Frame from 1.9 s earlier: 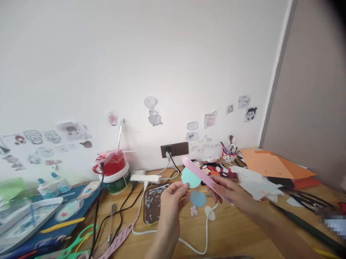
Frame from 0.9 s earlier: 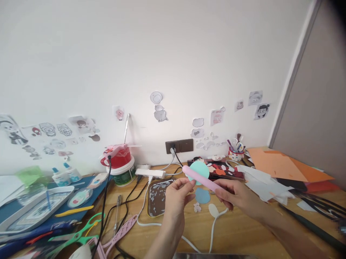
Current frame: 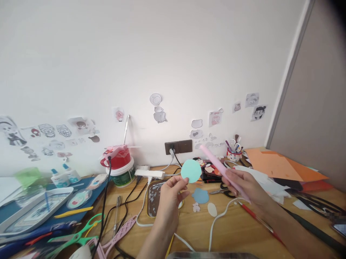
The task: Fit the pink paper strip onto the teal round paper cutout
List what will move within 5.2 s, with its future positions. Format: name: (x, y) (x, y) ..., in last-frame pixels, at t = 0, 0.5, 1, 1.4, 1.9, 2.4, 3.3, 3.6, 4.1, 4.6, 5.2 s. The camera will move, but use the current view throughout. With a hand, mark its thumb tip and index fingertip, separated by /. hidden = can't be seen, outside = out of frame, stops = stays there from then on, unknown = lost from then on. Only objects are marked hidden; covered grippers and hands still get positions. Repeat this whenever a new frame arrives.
teal round paper cutout: (191, 171) (190, 179) (193, 177) (192, 175) (192, 175) (196, 176) (198, 176) (203, 179) (204, 180) (203, 179) (198, 175)
pink mini flat iron with white cord: (223, 170) (214, 176) (204, 180) (209, 177) (209, 177) (205, 180) (207, 180) (208, 183) (209, 183) (212, 179) (214, 177)
left hand: (188, 179)/(185, 181) (185, 177)/(182, 177) (197, 182)/(192, 181) (194, 183)/(191, 182) (187, 177)/(188, 178) (197, 183)/(193, 183) (195, 181)/(193, 182) (201, 186)/(198, 188) (204, 188)/(201, 191) (202, 187)/(199, 190) (199, 183)/(194, 185)
right hand: (225, 172)/(225, 183) (219, 180)/(222, 192) (214, 187)/(216, 197) (214, 182)/(218, 194) (217, 184)/(214, 194) (213, 187)/(216, 199) (215, 189)/(210, 188) (213, 194)/(211, 193) (215, 192)/(211, 192) (218, 187)/(213, 189) (222, 186)/(214, 183)

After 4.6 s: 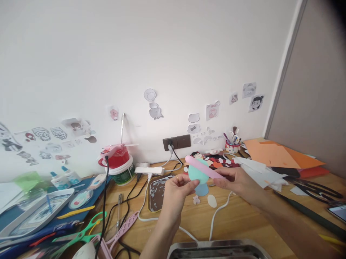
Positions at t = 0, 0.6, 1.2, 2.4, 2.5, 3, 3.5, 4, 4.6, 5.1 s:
teal round paper cutout: (199, 172) (194, 168) (199, 171) (197, 170) (198, 170) (194, 168) (199, 171) (193, 168) (197, 170) (194, 168)
pink mini flat iron with white cord: (208, 171) (210, 169) (207, 173) (206, 175) (207, 174) (219, 162) (206, 177) (221, 161) (207, 174) (212, 169)
left hand: (199, 180)/(196, 182) (195, 177)/(191, 179) (201, 180)/(196, 184) (197, 177)/(194, 177) (197, 178)/(193, 179) (193, 176)/(190, 178) (199, 179)/(194, 183) (192, 177)/(189, 180) (198, 179)/(194, 183) (194, 177)/(191, 181)
right hand: (213, 178)/(209, 181) (217, 177)/(210, 175) (214, 182)/(209, 183) (213, 183)/(207, 182) (213, 182)/(208, 182) (222, 168)/(217, 171) (212, 185)/(208, 186) (224, 167)/(219, 169) (213, 182)/(209, 184) (220, 174)/(215, 175)

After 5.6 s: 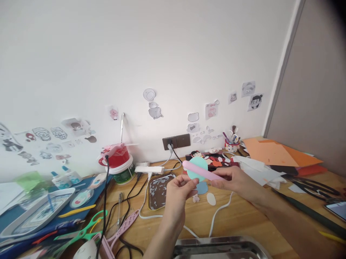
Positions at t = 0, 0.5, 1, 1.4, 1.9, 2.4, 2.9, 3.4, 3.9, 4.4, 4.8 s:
pink mini flat iron with white cord: (206, 174) (215, 165) (207, 172) (210, 170) (207, 174) (207, 174) (205, 175) (207, 172) (215, 164) (204, 177) (209, 173)
right hand: (213, 181)/(209, 183) (219, 172)/(217, 176) (214, 180)/(209, 180) (216, 178)/(213, 181) (216, 181)/(211, 183) (215, 180)/(209, 182) (212, 183)/(207, 186) (213, 179)/(210, 184) (218, 168)/(221, 178) (211, 184)/(207, 187) (214, 179)/(210, 184)

